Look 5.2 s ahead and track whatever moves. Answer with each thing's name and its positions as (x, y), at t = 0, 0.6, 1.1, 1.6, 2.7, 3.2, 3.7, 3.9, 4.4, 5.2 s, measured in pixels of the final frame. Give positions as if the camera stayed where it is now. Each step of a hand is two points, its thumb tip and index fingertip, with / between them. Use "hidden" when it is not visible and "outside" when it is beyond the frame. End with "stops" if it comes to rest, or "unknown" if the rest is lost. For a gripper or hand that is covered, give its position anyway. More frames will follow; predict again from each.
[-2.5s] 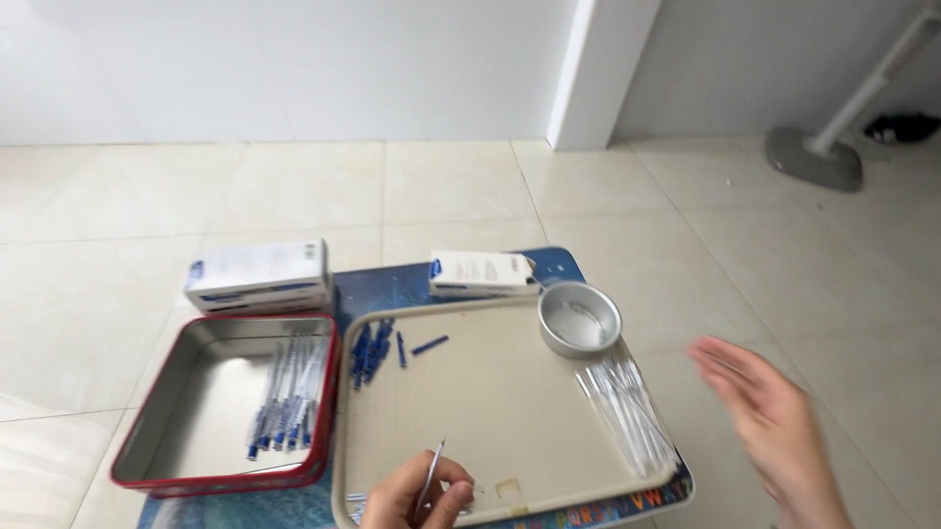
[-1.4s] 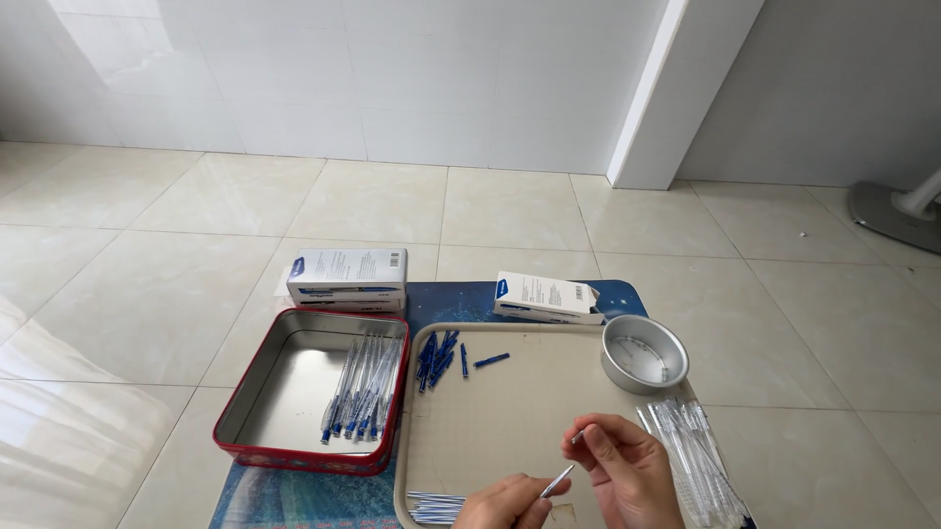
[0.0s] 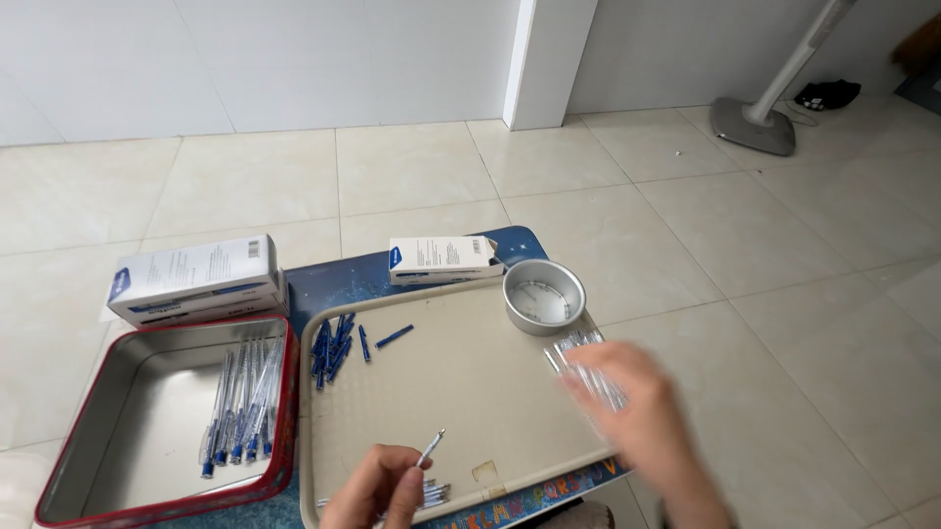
thin pen refill: (416, 467) (401, 475) (414, 458) (446, 439) hidden hidden hidden hidden hidden hidden
clear pen barrel: hidden hidden (535, 437) (514, 430) (460, 332) (456, 335) (439, 353) (438, 365) (446, 361) (207, 357)
blue pen clicker: (394, 336) (394, 336) (394, 336) (394, 336) (396, 325) (386, 331) (407, 349) (415, 363) (420, 352) (175, 409)
small metal spring: (438, 436) (438, 450) (463, 448) hidden hidden hidden hidden hidden hidden hidden
left hand: (421, 468)/(432, 477) (415, 469)/(424, 473) (407, 461)/(428, 449) (445, 448)/(468, 421) (380, 356)/(385, 341) (364, 344)/(372, 329) (393, 346)/(399, 322) (401, 339)/(396, 306) (408, 351)/(430, 315) (203, 403)/(194, 399)
right hand: (563, 382)/(564, 364) (603, 391)/(607, 396) (550, 449)/(545, 440) (506, 442)/(494, 436) (461, 333)/(445, 330) (456, 335)/(437, 333) (443, 356)/(425, 353) (437, 364)/(422, 359) (440, 347)/(433, 372) (442, 331)/(435, 316)

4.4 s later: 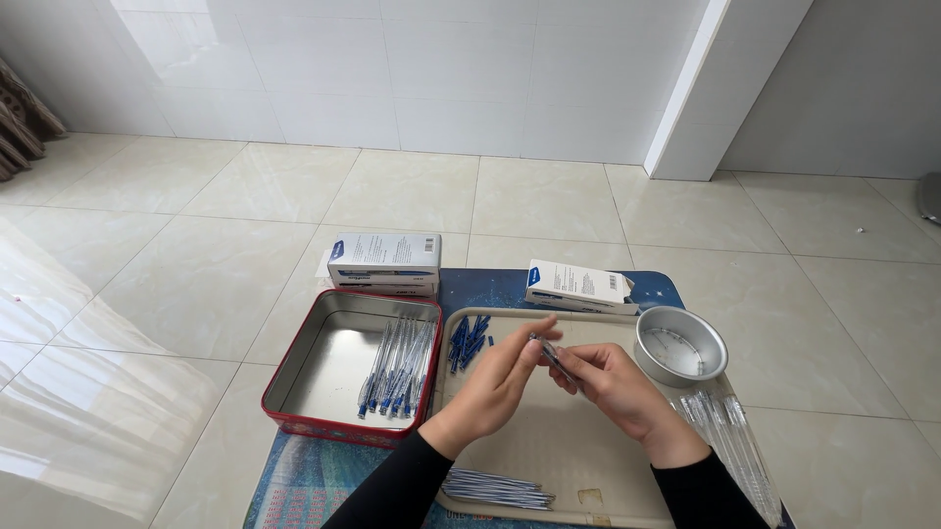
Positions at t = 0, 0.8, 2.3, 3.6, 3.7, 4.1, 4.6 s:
clear pen barrel: (562, 366) (385, 306) hidden hidden hidden hidden hidden
blue pen clicker: (544, 348) (365, 335) hidden hidden hidden hidden hidden
thin pen refill: hidden hidden (518, 462) (589, 452) (590, 447) (563, 439) (564, 435)
small metal spring: hidden hidden hidden (609, 405) (607, 408) (583, 402) (601, 414)
left hand: (536, 343)/(556, 320) (375, 341)/(372, 335) (487, 461)/(480, 469) (576, 493)/(570, 486) (575, 488)/(570, 485) (547, 469)/(545, 478) (538, 457)/(537, 460)
right hand: (556, 353)/(545, 376) (560, 341)/(554, 326) (668, 337)/(666, 344) (614, 412)/(596, 401) (609, 420)/(593, 414) (748, 418)/(751, 424) (729, 426)/(718, 418)

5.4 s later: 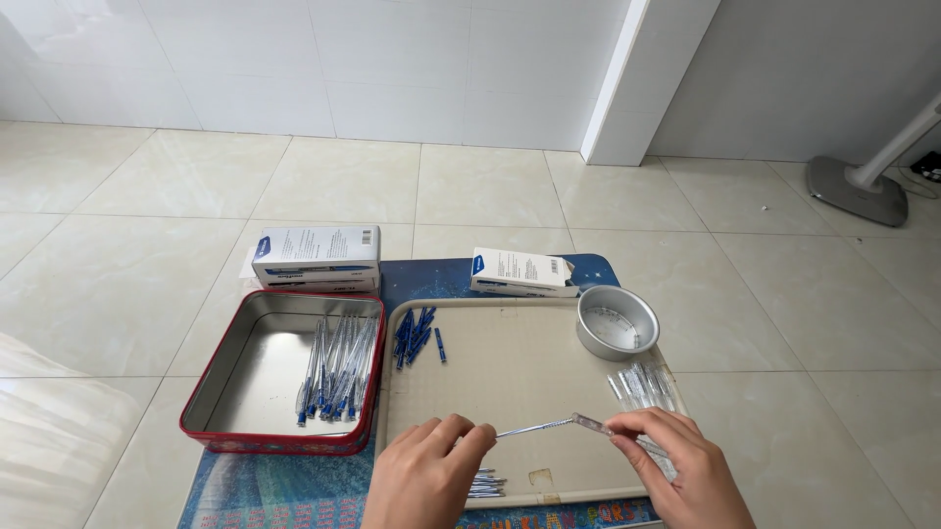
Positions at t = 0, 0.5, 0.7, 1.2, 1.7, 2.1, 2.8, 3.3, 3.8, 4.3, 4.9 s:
clear pen barrel: (620, 435) (607, 455) (606, 457) (601, 456) (589, 461) (569, 402) (546, 394) (539, 403) (540, 404) stops
blue pen clicker: (440, 345) (440, 345) (440, 345) (440, 345) (440, 345) (451, 350) (479, 359) (493, 368) (498, 377) (520, 401) (520, 394)
left hand: (468, 448)/(484, 441) (444, 430)/(471, 423) (432, 436)/(467, 428) (438, 443)/(473, 432) (448, 438)/(471, 430) (473, 341)/(477, 316) (467, 349)/(479, 355) (482, 358)/(494, 363) (485, 361)/(493, 369) (519, 383)/(532, 352) (509, 390)/(513, 330)
right hand: (614, 445)/(605, 433) (595, 451)/(587, 456) (597, 454)/(585, 455) (595, 458)/(582, 457) (583, 462)/(570, 461) (572, 407)/(561, 402) (539, 399)/(532, 392) (534, 406)/(527, 401) stops

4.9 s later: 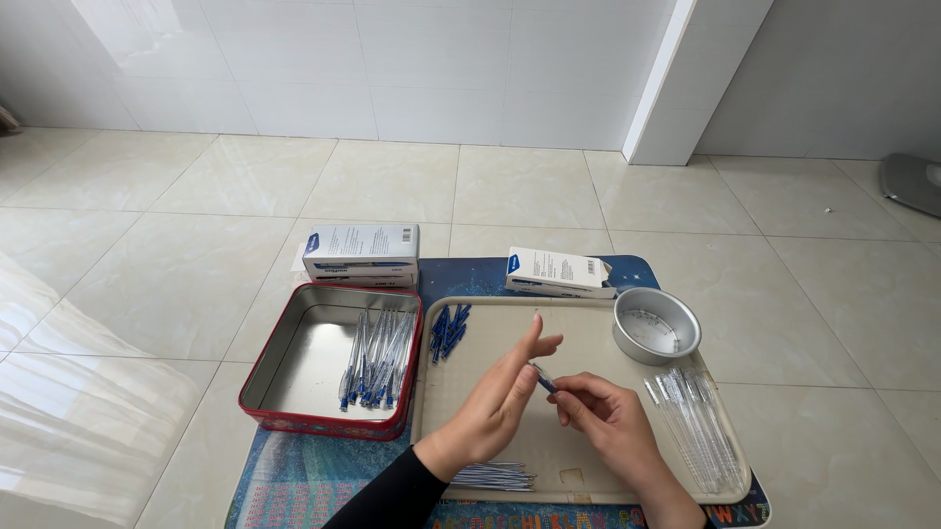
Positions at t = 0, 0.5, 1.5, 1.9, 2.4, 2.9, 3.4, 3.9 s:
clear pen barrel: (563, 397) (565, 395) (568, 394) (567, 397) (562, 402) (350, 363) hidden hidden
left hand: (531, 372)/(537, 316) (526, 357)/(528, 359) (537, 362)/(538, 362) (538, 367)/(541, 360) (539, 371)/(540, 363) (361, 371)/(358, 374) (415, 392)/(411, 388) (461, 470)/(453, 473)

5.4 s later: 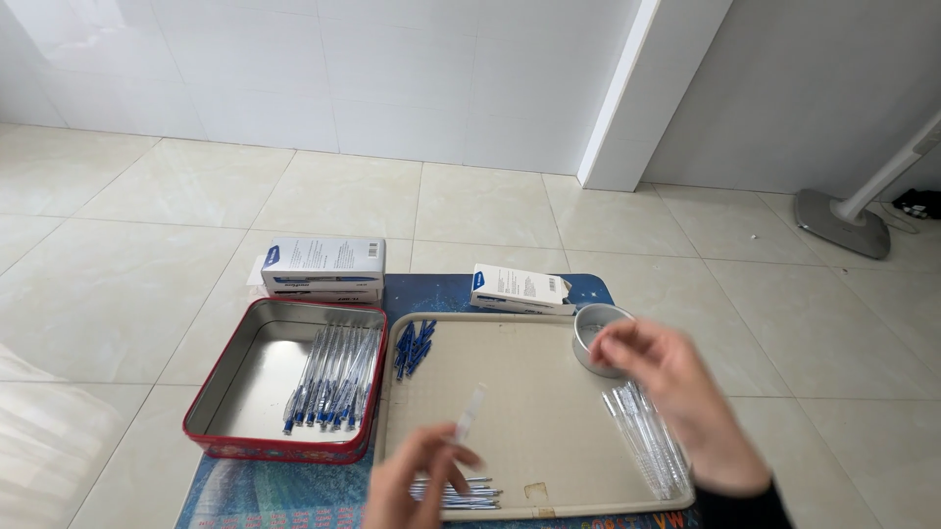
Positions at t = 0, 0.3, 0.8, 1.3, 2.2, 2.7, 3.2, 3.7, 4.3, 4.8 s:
thin pen refill: (460, 431) (548, 480) (544, 484) (533, 478) (534, 488) (487, 458) (472, 442) (498, 438) hidden hidden
clear pen barrel: hidden hidden hidden hidden (626, 426) (576, 439) (565, 445) (548, 441) (568, 403) (573, 399)
small metal spring: hidden (577, 436) (569, 448) (557, 452) (565, 464) (526, 443) (512, 436) hidden hidden hidden
left hand: (453, 450)/(465, 435) (529, 510)/(537, 506) (523, 511)/(534, 502) (518, 496)/(522, 498) (521, 500)/(523, 504) (477, 469)/(481, 466) (457, 448)/(458, 444) (465, 444)/(484, 439) (431, 357)/(426, 356) (416, 374)/(425, 361)
right hand: (602, 348)/(588, 355) (589, 424)/(576, 426) (577, 439)/(568, 440) (641, 410)/(637, 401) (618, 437)/(625, 423) (577, 448)/(582, 448) (560, 457)/(557, 441) (543, 457)/(534, 437) (571, 415)/(559, 402) (577, 411)/(564, 395)

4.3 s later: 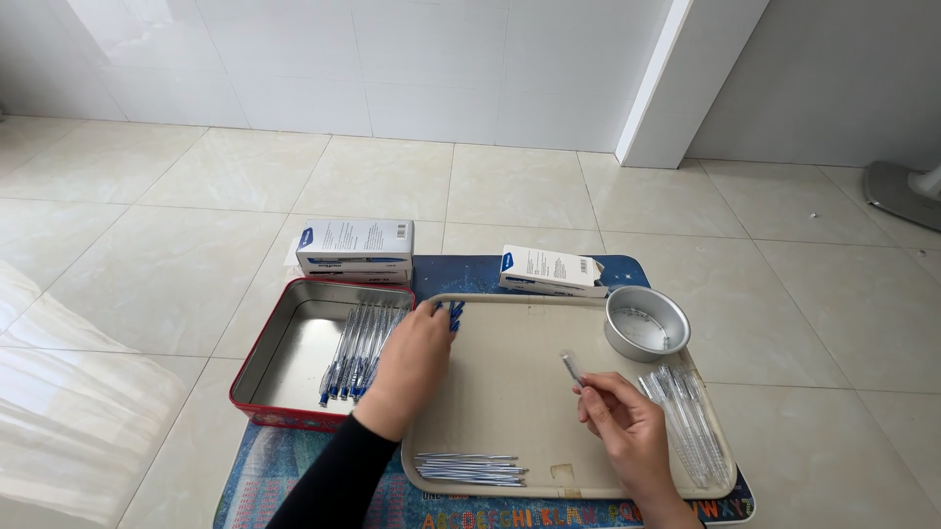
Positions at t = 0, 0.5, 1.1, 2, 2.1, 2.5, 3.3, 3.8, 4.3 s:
clear pen barrel: (582, 384) (589, 379) (567, 396) (556, 400) (556, 403) (557, 402) (562, 403) (556, 406) (354, 326)
blue pen clicker: hidden hidden (505, 373) (503, 385) (505, 391) (510, 389) (533, 392) (527, 396) (334, 353)
left hand: (447, 335)/(443, 334) (435, 352)/(444, 339) (488, 373)/(488, 382) (484, 383)/(488, 386) (485, 386)/(488, 391) (490, 387)/(495, 389) (515, 402)/(521, 389) (515, 403)/(516, 382) (335, 365)/(334, 366)
right hand: (585, 395)/(573, 382) (591, 391)/(579, 375) (561, 405)/(554, 388) (550, 413)/(547, 392) (549, 414)/(543, 393) (550, 410)/(542, 392) (551, 413)/(545, 391) (556, 416)/(542, 393) (569, 405)/(605, 346)

